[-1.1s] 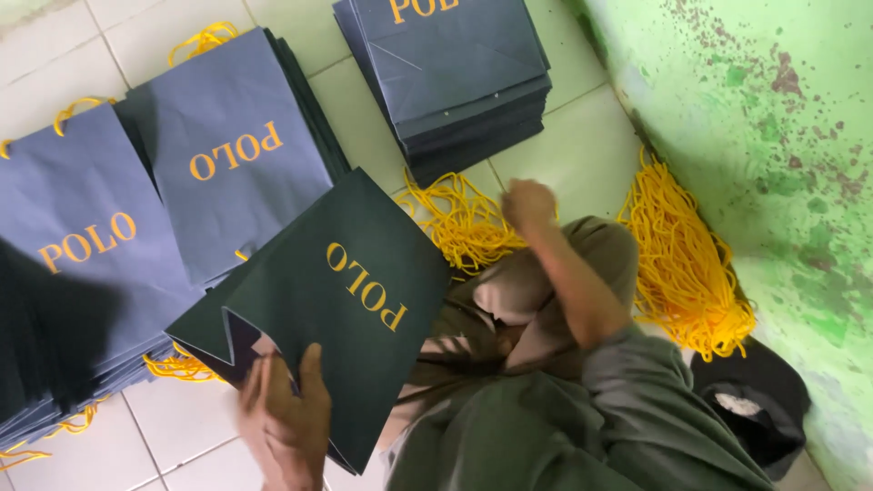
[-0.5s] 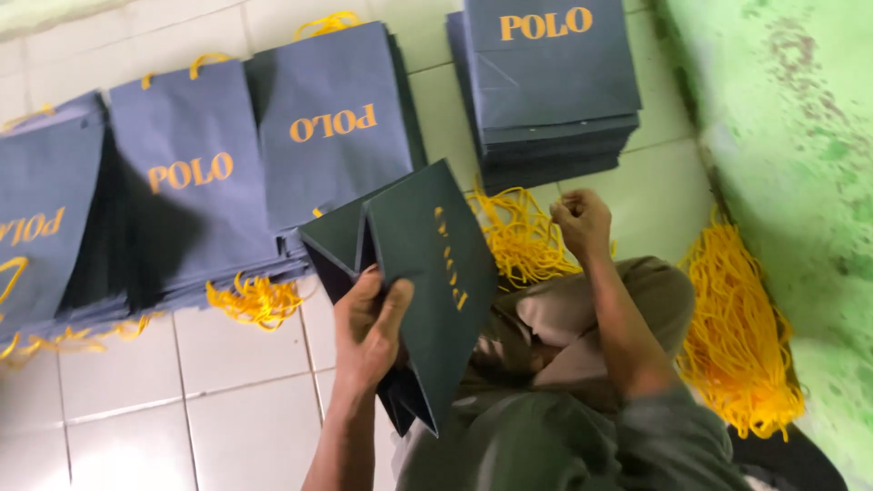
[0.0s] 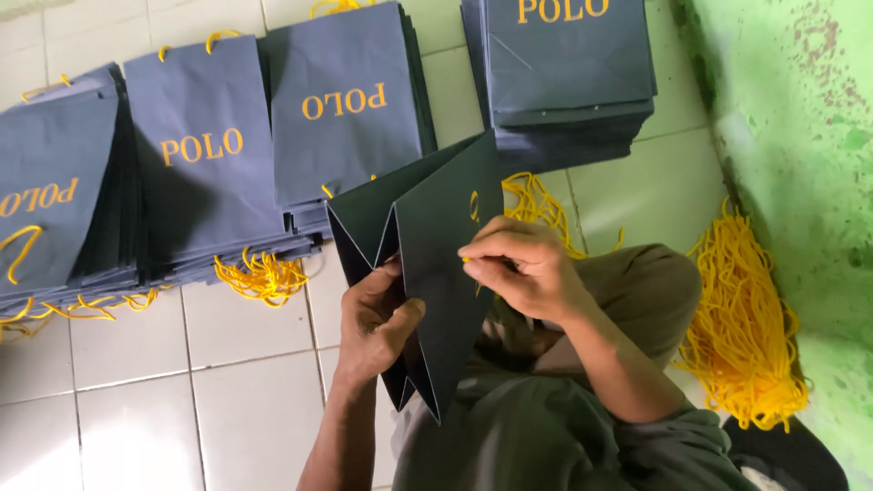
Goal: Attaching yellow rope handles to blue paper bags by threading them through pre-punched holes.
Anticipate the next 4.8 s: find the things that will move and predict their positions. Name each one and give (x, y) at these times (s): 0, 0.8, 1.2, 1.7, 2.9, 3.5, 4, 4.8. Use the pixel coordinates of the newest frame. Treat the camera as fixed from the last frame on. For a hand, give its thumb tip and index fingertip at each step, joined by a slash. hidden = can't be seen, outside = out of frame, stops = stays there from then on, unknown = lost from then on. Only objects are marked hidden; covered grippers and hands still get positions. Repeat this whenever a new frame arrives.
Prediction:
dark blue POLO paper bag: (420, 266) (410, 267) (421, 267) (439, 262) (425, 285) (435, 279) (446, 280) (463, 276)
yellow rope handle: (471, 266) (435, 285) (462, 285) (494, 285) hidden hidden hidden hidden
left hand: (427, 306)/(430, 283) (420, 316)/(419, 297) (443, 317)/(445, 299) (465, 320)/(465, 293) (470, 307)/(470, 306) (467, 312)/(473, 304) (480, 313)/(483, 310) (496, 295)/(498, 293)
right hand: (468, 262)/(461, 257) (444, 284)/(439, 284) (444, 281)/(445, 296) (478, 285)/(483, 287) (467, 302)/(434, 307) (461, 312)/(447, 324) (502, 317)/(503, 318) (505, 288)/(496, 300)

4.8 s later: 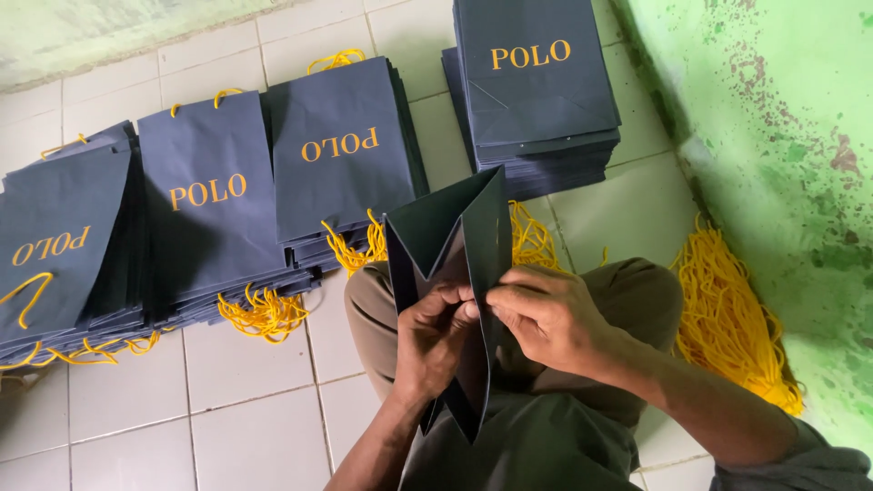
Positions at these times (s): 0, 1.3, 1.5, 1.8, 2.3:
dark blue POLO paper bag: (453, 286) (443, 280) (456, 271) (451, 279) (472, 282)
yellow rope handle: hidden (509, 308) (516, 292) (514, 281) (533, 273)
left hand: (484, 302)/(487, 301) (477, 281)/(474, 282) (471, 271)/(483, 272) (497, 269)/(495, 264) (501, 268)/(508, 266)
right hand: (491, 293)/(484, 305) (500, 278)/(493, 269) (487, 299)/(490, 263) (499, 296)/(499, 262) (530, 270)/(515, 241)

